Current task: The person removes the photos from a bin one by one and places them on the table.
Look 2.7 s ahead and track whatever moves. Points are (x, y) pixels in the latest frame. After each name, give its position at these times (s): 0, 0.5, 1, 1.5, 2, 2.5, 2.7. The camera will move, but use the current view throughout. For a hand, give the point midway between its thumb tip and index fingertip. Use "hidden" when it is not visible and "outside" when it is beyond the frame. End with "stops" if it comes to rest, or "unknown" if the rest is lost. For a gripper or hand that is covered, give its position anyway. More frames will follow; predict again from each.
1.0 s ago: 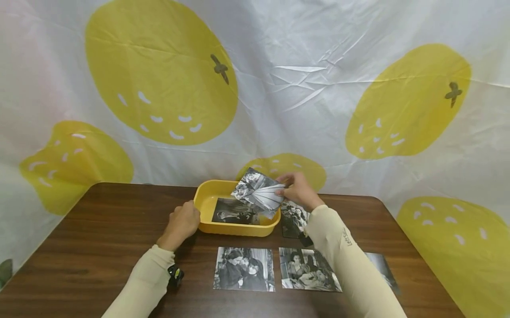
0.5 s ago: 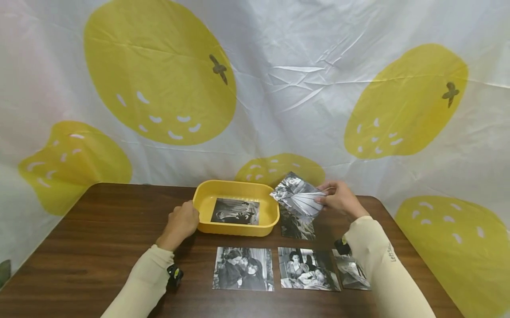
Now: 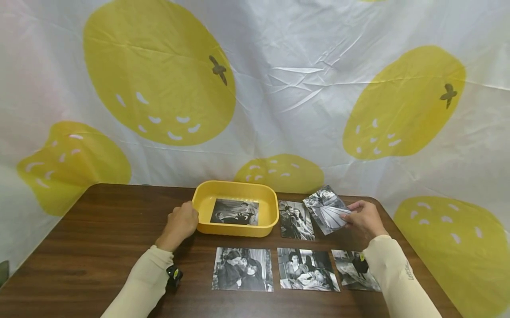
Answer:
black-and-white photo of a flowing white gown: (328, 209) (333, 218) (332, 222) stops
right hand: (342, 210) (346, 223) (345, 231) (345, 231) (324, 208) (278, 191) (264, 194)

